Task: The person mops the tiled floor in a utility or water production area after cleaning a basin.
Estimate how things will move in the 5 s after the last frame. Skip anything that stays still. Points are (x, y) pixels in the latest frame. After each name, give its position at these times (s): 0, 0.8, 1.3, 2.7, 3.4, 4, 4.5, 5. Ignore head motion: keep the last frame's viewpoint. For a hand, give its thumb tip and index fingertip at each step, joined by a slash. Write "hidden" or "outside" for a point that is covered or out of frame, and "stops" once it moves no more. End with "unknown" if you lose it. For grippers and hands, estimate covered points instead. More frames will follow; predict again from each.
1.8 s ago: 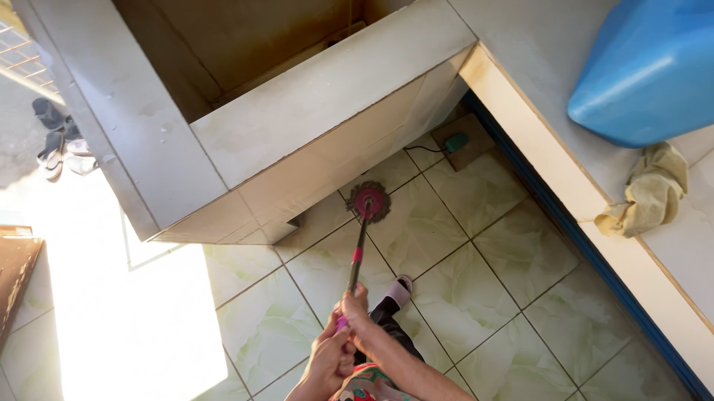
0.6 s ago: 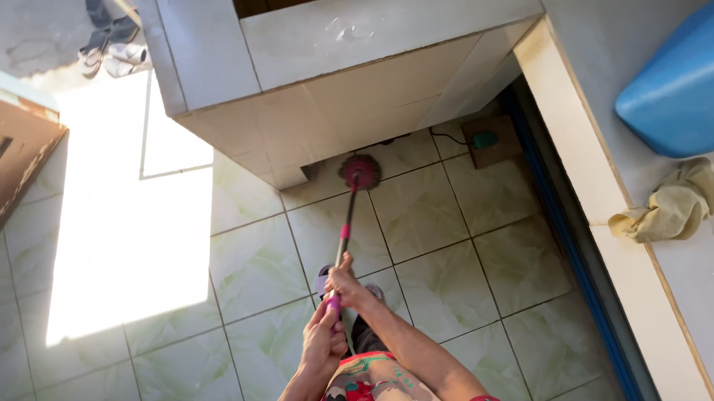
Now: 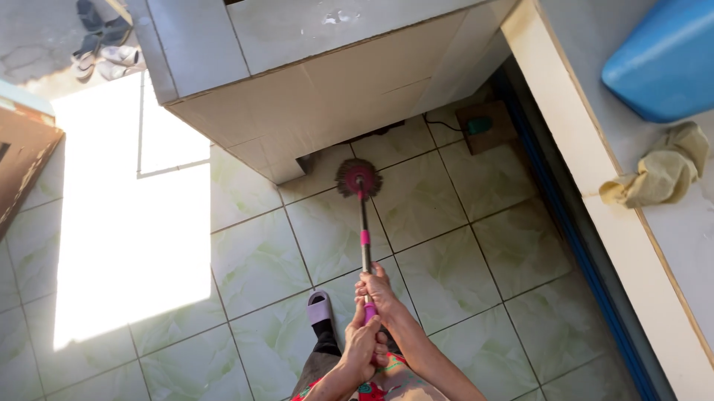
pink and gray spin mop: (365, 237) (401, 245) (520, 216) (557, 255) (539, 246) (553, 225) (580, 232) (514, 252)
left hand: (378, 315)/(374, 304) (357, 281)/(352, 272) (498, 248)/(491, 243) (531, 297)/(525, 273) (519, 320)/(503, 300) (533, 283)/(523, 264) (556, 280)/(546, 263) (477, 315)/(463, 301)
right hand: (361, 273)/(366, 263) (354, 259)/(354, 262) (478, 229)/(475, 236) (514, 270)/(510, 275) (512, 284)/(515, 279) (517, 257)/(525, 248) (542, 258)/(549, 251) (481, 286)/(496, 276)

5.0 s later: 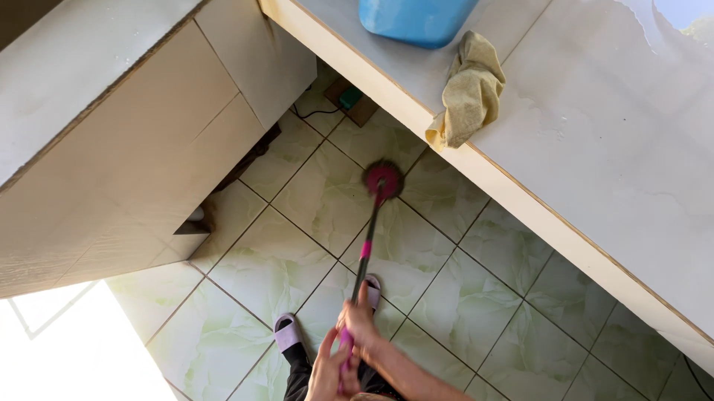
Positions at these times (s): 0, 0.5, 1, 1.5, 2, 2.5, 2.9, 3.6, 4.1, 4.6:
pink and gray spin mop: (366, 248) (352, 204) (283, 198) (322, 254) (242, 215) (280, 260) (258, 248) (214, 281) (193, 294) (251, 329)
left hand: (345, 342)/(337, 328) (342, 284)/(334, 272) (282, 271)/(281, 260) (298, 344)/(294, 318) (246, 292)/(244, 282) (333, 290)/(332, 297) (303, 278)/(279, 267) (257, 294)/(247, 290) (242, 297)/(238, 297) (303, 331)/(292, 329)
right hand: (346, 304)/(365, 279) (341, 252)/(357, 230) (284, 246)/(295, 225) (309, 296)/(315, 292) (244, 257)/(253, 246) (319, 330)/(313, 320) (296, 310)/(294, 313) (256, 334)/(258, 333) (228, 344)/(227, 328) (304, 382)/(299, 360)

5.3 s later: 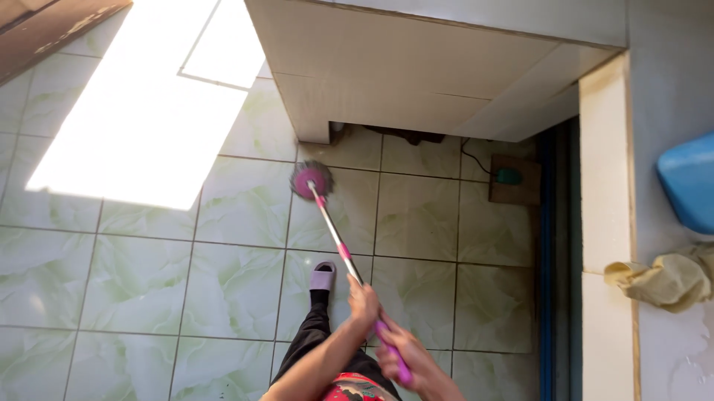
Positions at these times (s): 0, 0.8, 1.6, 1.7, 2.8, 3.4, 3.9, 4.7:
pink and gray spin mop: (344, 252) (281, 234) (331, 233) (354, 236) (407, 298) (497, 292) (498, 312) (519, 303)
left hand: (365, 281)/(353, 275) (302, 268)/(300, 263) (355, 268)/(338, 256) (374, 275)/(357, 258) (372, 383)/(385, 346) (467, 351)/(463, 332) (469, 356)/(467, 351) (506, 351)/(502, 343)
right hand: (383, 330)/(377, 310) (298, 304)/(303, 284) (369, 305)/(362, 296) (385, 313)/(378, 304) (372, 308)/(372, 318) (462, 297)/(463, 302) (466, 313)/(469, 317) (488, 303)/(491, 308)

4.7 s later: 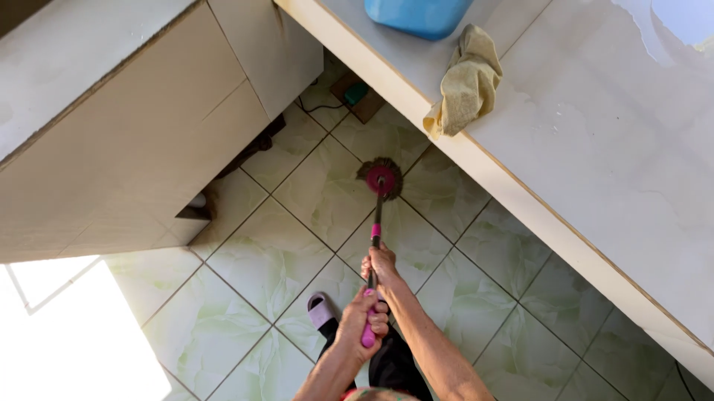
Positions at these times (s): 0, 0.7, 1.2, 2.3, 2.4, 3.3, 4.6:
pink and gray spin mop: (376, 231) (384, 246) (422, 170) (437, 205) (452, 218) (366, 253) (503, 272)
left hand: (375, 292)/(372, 285) (375, 318)/(371, 304) (414, 216)/(415, 220) (429, 256)/(435, 269) (437, 268)/(443, 277) (335, 322)/(340, 333) (474, 312)/(477, 320)
right hand: (369, 245)/(374, 247) (375, 265)/(377, 270) (413, 200)/(414, 202) (431, 240)/(431, 239) (442, 251)/(442, 249) (342, 296)/(355, 286) (475, 293)/(478, 297)

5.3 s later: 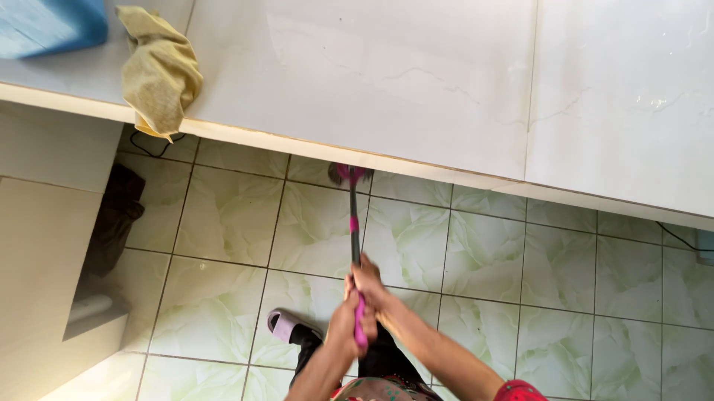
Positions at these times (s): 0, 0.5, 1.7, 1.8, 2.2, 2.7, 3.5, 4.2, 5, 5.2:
pink and gray spin mop: (354, 225) (363, 219) (398, 263) (397, 280) (438, 227) (439, 235) (503, 207) (441, 215) (393, 253) (431, 271)
left hand: (355, 291)/(362, 300) (351, 288)/(357, 296) (363, 334)/(367, 339) (358, 340)/(362, 346) (414, 275)/(417, 290) (411, 285)/(412, 301) (481, 248)/(483, 259) (424, 262)/(430, 272) (397, 327)/(403, 338) (421, 336)/(426, 342)
right hand: (350, 265)/(354, 267) (350, 262)/(352, 253) (374, 300)/(386, 290) (371, 318)/(387, 307) (415, 256)/(426, 245) (411, 264)/(412, 264) (475, 232)/(477, 234) (423, 243)/(425, 243) (390, 298)/(394, 285) (420, 311)/(421, 301)

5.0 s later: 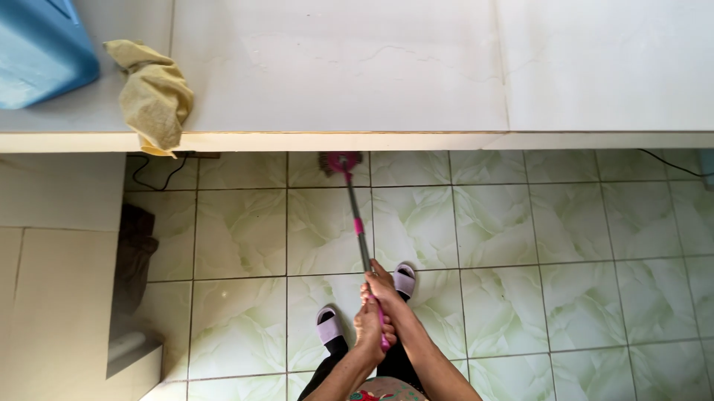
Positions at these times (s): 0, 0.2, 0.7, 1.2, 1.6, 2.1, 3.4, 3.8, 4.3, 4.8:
pink and gray spin mop: (359, 227) (400, 238) (350, 271) (308, 278) (400, 277) (436, 328) (399, 309) (312, 391) (335, 303) (392, 363)
left hand: (370, 298)/(378, 307) (396, 302)/(403, 307) (331, 349)/(335, 348) (337, 352)/(342, 359) (412, 357)/(417, 360) (422, 399)/outside (378, 390)/(384, 377) outside (315, 388)/(319, 373) outside
right hand: (365, 272)/(370, 260) (396, 280)/(398, 269) (340, 303)/(345, 298) (317, 311)/(318, 298) (400, 310)/(406, 297) (421, 352)/(424, 355) (386, 335)/(390, 334) outside (327, 327)/(331, 325) (372, 387)/(375, 387)

